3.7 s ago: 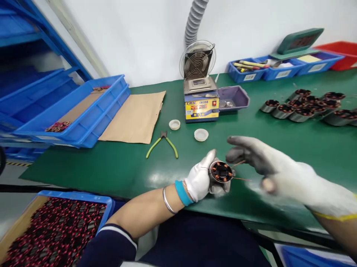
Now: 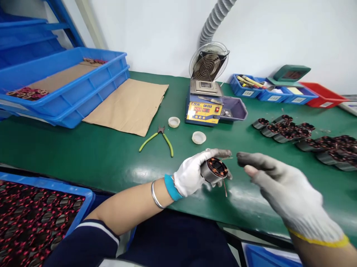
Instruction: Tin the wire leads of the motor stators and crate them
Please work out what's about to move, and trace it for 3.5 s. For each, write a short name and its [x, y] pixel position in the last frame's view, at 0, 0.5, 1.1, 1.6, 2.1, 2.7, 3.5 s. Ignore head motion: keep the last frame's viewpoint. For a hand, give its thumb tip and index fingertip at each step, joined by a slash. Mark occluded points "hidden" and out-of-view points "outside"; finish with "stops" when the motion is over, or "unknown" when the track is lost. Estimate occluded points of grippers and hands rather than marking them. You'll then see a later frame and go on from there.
copper-wound motor stator: [214, 170] [230, 194] [226, 167] [232, 173] [223, 168] [243, 167] [215, 136]
left hand: [222, 156]/[230, 153] [236, 170]/[238, 192] [207, 141]/[211, 150] [214, 142]/[222, 160] [217, 148]/[230, 163] [214, 140]/[211, 164] [240, 189]/[229, 177]
right hand: [242, 164]/[238, 159] [236, 175]/[235, 180] [252, 172]/[252, 174] [253, 172]/[254, 173] [244, 171]/[243, 149] [233, 171]/[239, 156] [210, 140]/[214, 133]

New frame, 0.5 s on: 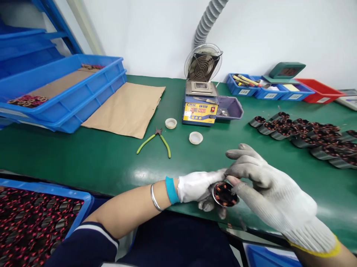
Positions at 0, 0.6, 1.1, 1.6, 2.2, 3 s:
copper-wound motor stator: [225, 194] [219, 167] [225, 172] [218, 167] [239, 166] [211, 136]
left hand: [231, 169]/[233, 192] [202, 141]/[206, 150] [208, 143]/[217, 160] [212, 148]/[225, 163] [208, 141]/[207, 165] [236, 189]/[226, 177]
right hand: [230, 175]/[230, 179] [243, 171]/[243, 173] [243, 170]/[245, 172] [239, 170]/[238, 148] [229, 171]/[234, 155] [206, 140]/[211, 133]

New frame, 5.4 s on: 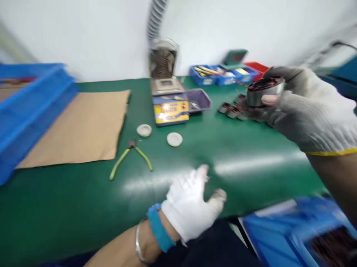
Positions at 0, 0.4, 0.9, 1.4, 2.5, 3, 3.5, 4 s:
copper-wound motor stator: hidden [334, 140] [334, 140] [334, 140] [200, 179] [205, 169] [204, 171] [190, 159]
left hand: [220, 193]/[205, 168] [219, 198]/[202, 172] [216, 192]/[200, 171] [212, 193]/[205, 175] [197, 157]/[204, 171] [191, 153]/[206, 163] [198, 151]/[211, 168] [180, 147]/[184, 156]

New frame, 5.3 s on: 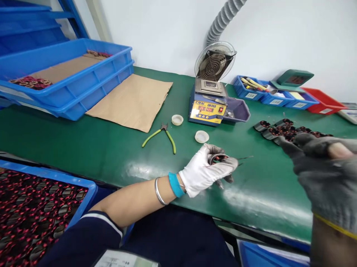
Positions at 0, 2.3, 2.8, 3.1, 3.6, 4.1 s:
copper-wound motor stator: [219, 161] [220, 168] [230, 164] [237, 161] [220, 142] [228, 133]
left hand: [238, 165]/[221, 153] [227, 150]/[222, 156] unknown
right hand: [302, 149]/[299, 154] [242, 167]/[243, 158] [234, 171]/[235, 158] [224, 164]/[228, 149] [210, 139]/[213, 135] [215, 136]/[220, 124]

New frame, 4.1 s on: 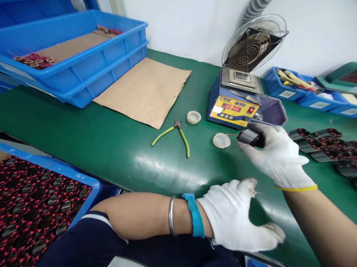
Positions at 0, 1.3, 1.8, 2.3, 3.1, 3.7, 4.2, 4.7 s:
copper-wound motor stator: [251, 136] hidden hidden outside hidden hidden hidden hidden
copper-wound motor stator: hidden hidden hidden outside outside outside [331, 205] [278, 198]
left hand: [278, 224]/[258, 178] [245, 169]/[255, 189] [265, 187]/[239, 167] [278, 203]/[249, 174] [269, 201]/[239, 168] [289, 216]/[250, 184] unknown

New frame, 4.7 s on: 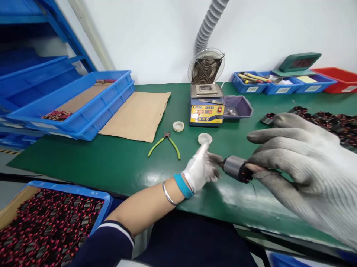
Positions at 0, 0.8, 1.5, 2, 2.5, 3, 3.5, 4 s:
copper-wound motor stator: [238, 168] [227, 170] [234, 191] [236, 186] [240, 178] [241, 188] [247, 193] [224, 158]
left hand: [207, 142]/[210, 159] [222, 149]/[236, 170] [239, 166]/[239, 167] [243, 163]/[245, 167] [218, 141]/[228, 161] [238, 153]/[233, 171] [221, 145]/[227, 169] [239, 171]/[220, 151]
right hand: [253, 169]/[253, 169] [284, 144]/[287, 148] [250, 184]/[243, 180] [250, 177]/[245, 174] [248, 169]/[241, 165] [244, 172]/[250, 181] [256, 170]/[264, 177] [275, 144]/[284, 148]

